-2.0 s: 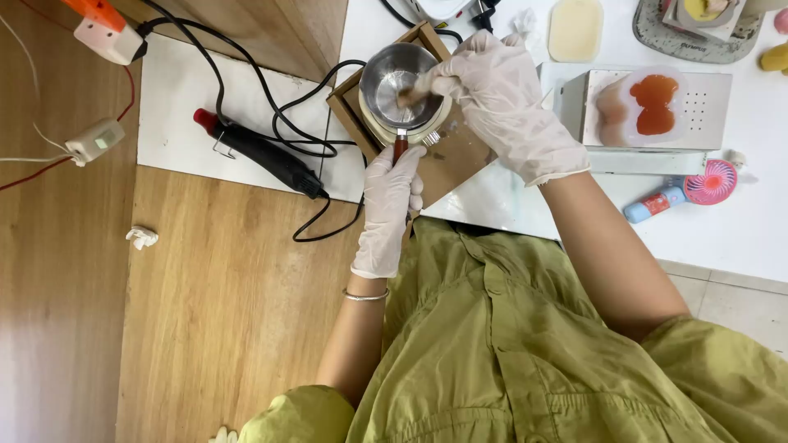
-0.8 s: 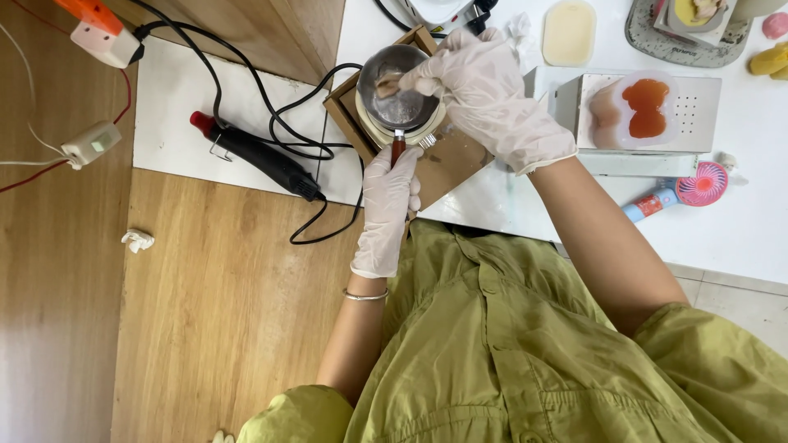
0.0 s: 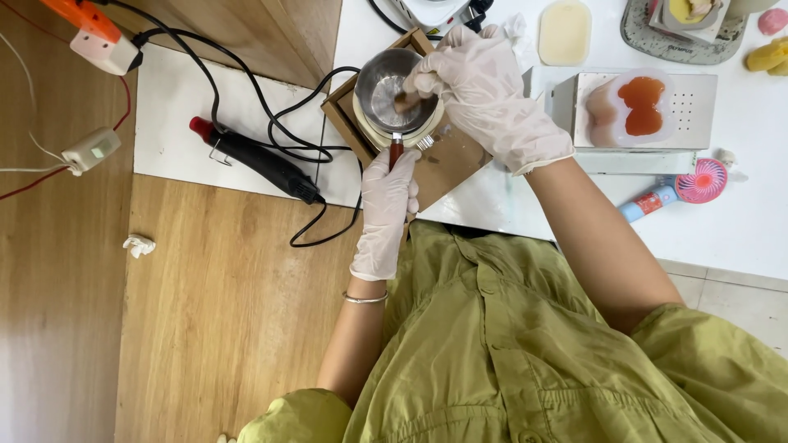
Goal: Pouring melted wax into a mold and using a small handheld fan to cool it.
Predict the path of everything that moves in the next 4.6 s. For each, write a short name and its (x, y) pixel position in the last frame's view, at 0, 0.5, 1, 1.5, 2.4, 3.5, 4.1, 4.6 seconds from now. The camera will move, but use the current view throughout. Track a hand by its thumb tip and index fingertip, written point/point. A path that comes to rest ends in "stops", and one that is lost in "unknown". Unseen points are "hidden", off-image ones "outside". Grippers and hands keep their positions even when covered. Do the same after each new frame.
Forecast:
small gold spoon: (412, 97) (397, 83) (393, 91) (399, 102) (414, 63) (407, 94) (404, 103) (407, 87)
right hand: (433, 82)/(420, 82) (422, 82)/(413, 74) (412, 102)/(403, 92) (417, 99)/(411, 93) (444, 57)/(440, 68) (438, 91)/(425, 89) (424, 68)/(426, 68) (430, 70)/(428, 85)

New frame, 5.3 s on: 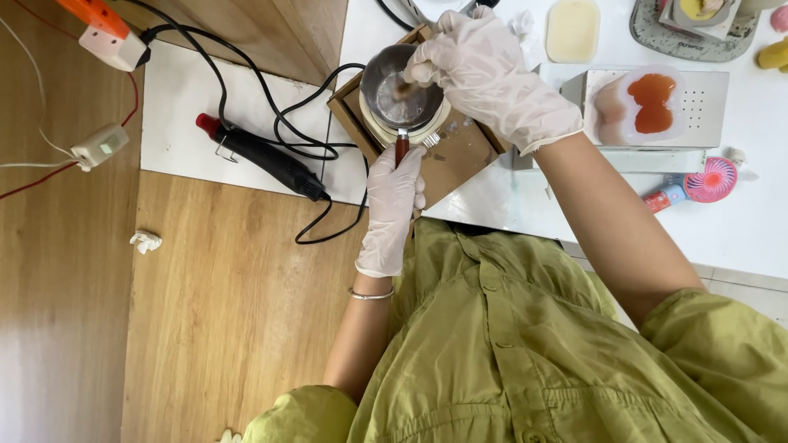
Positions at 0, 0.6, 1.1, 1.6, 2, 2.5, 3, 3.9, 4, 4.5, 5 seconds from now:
black heat gun with red nozzle: (262, 155) (262, 155) (262, 155) (257, 157) (257, 160) (276, 215) (292, 136) (325, 57) (329, 56) (334, 49) (337, 45)
small gold spoon: (410, 87) (447, 55) (440, 75) (447, 83) (449, 81) (446, 79) (448, 73) (437, 90) stops
left hand: (418, 149)/(421, 149) (354, 158)/(364, 148) (250, 192)/(262, 167) (269, 170)/(286, 149) (286, 186)/(290, 158) (300, 230)/(278, 186) (347, 153)/(278, 98) (367, 75)/(313, 21) (373, 74)/(320, 31) (379, 65)/(326, 26) (380, 62)/(321, 7)
right hand: (435, 68)/(428, 74) (456, 48)/(449, 52) (459, 62)/(442, 61) (473, 68)/(458, 65) (477, 65)/(461, 62) (471, 67)/(454, 59) (470, 56)/(455, 54) (449, 76)/(434, 77) stops

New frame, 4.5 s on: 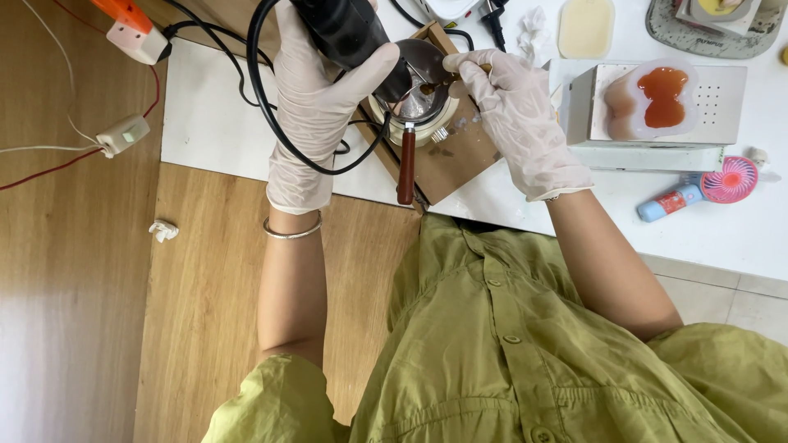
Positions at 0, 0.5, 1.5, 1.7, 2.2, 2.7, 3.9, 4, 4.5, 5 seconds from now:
small gold spoon: (451, 79) (453, 78) (453, 80) (453, 81) (453, 80) (455, 78) (459, 75) (459, 75) (444, 73) (432, 74)
left hand: (393, 51)/(342, 12) (395, 47)/outside (395, 47)/outside (395, 46)/outside (394, 43)/outside (393, 43)/outside (395, 42)/outside (393, 41)/outside (390, 42)/outside (382, 37)/outside
right hand: (466, 64)/(450, 67) (468, 63)/(452, 64) (466, 67)/(451, 71) (466, 67)/(451, 71) (466, 68)/(451, 68) (468, 67)/(453, 67) (473, 63)/(457, 65) (471, 64)/(456, 64) (458, 63)/(440, 55) (446, 67)/(434, 63)

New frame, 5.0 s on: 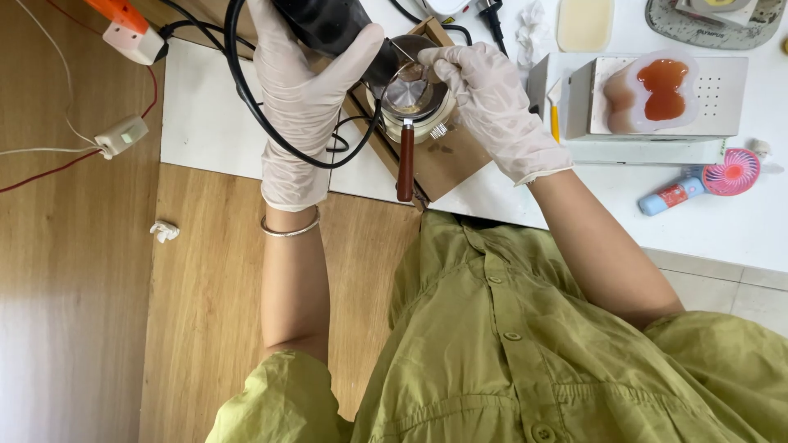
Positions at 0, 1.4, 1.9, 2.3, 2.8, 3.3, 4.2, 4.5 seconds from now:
black heat gun with red nozzle: (332, 22) (337, 26) (334, 26) (334, 26) (337, 29) (346, 30) (312, 26) (328, 31)
left hand: (377, 35)/outside (379, 39)/outside (376, 34)/outside (380, 38)/outside (385, 38)/outside (395, 42)/outside (357, 31)/outside (374, 33)/outside
right hand: (443, 64)/(431, 61) (436, 65)/(427, 70) (445, 67)/(424, 64) (446, 65)/(433, 73) (446, 45)/(448, 68) (447, 46)/(448, 63) (453, 49)/(447, 54) (459, 66)/(439, 67)

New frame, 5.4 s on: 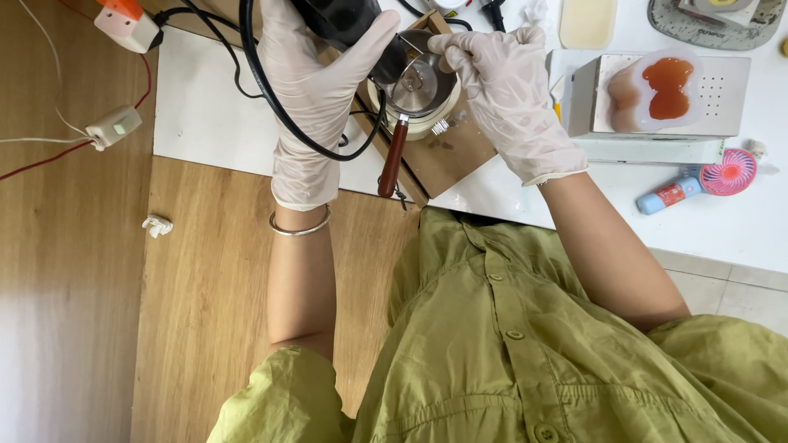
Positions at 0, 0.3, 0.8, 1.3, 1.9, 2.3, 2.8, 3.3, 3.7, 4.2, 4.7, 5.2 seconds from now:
black heat gun with red nozzle: (347, 20) (333, 16) (368, 30) (374, 27) (372, 23) (366, 17) (368, 18) (369, 24) (366, 26) (370, 26) (299, 82) (286, 152)
small gold spoon: (427, 57) (436, 78) (440, 77) (443, 71) (445, 70) (440, 72) (445, 65) (441, 79) (444, 78) (459, 69) (443, 70) (434, 79)
left hand: (394, 25)/outside (373, 17)/outside (412, 37)/(368, 3) (417, 26)/outside (414, 25)/outside (407, 16)/outside (408, 22)/outside (418, 30)/outside (417, 37)/outside (417, 34)/outside (336, 96)/(287, 35) (306, 167)/(329, 131)
right hand: (459, 52)/(440, 47) (461, 75)/(443, 66) (475, 61)/(448, 74) (471, 67)/(457, 66) (463, 62)/(445, 69) (461, 71)/(452, 69) (463, 58)/(454, 57) (467, 72)/(454, 71) (467, 78)/(454, 73) (484, 59)/(474, 66) (463, 64)/(449, 63) (464, 70)/(445, 67)

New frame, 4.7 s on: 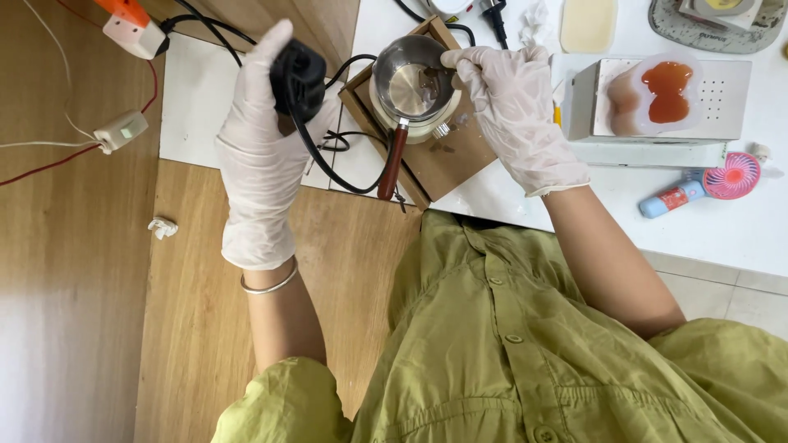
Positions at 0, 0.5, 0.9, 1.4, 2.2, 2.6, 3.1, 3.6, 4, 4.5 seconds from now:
black heat gun with red nozzle: (299, 84) (287, 153) (278, 142) (277, 149) stops
small gold spoon: (443, 71) (435, 80) (418, 88) (432, 61) (414, 69) (407, 72) (405, 70) (429, 82) (429, 87) (425, 76)
left hand: (337, 98)/(288, 37) (307, 169)/(330, 132) (302, 170)/(333, 135) (377, 159)/(377, 143) (457, 155)/(455, 147) (455, 156)/(457, 149) (454, 157)/(458, 148) stops
right hand: (464, 65)/(450, 65) (465, 72)/(446, 69) (433, 69)/(426, 76) (457, 50)/(444, 55) (440, 69)/(425, 68) (428, 80)/(418, 74) (431, 59)/(420, 56) (443, 51)/(432, 64) (439, 58)/(437, 62) (446, 51)/(437, 55)

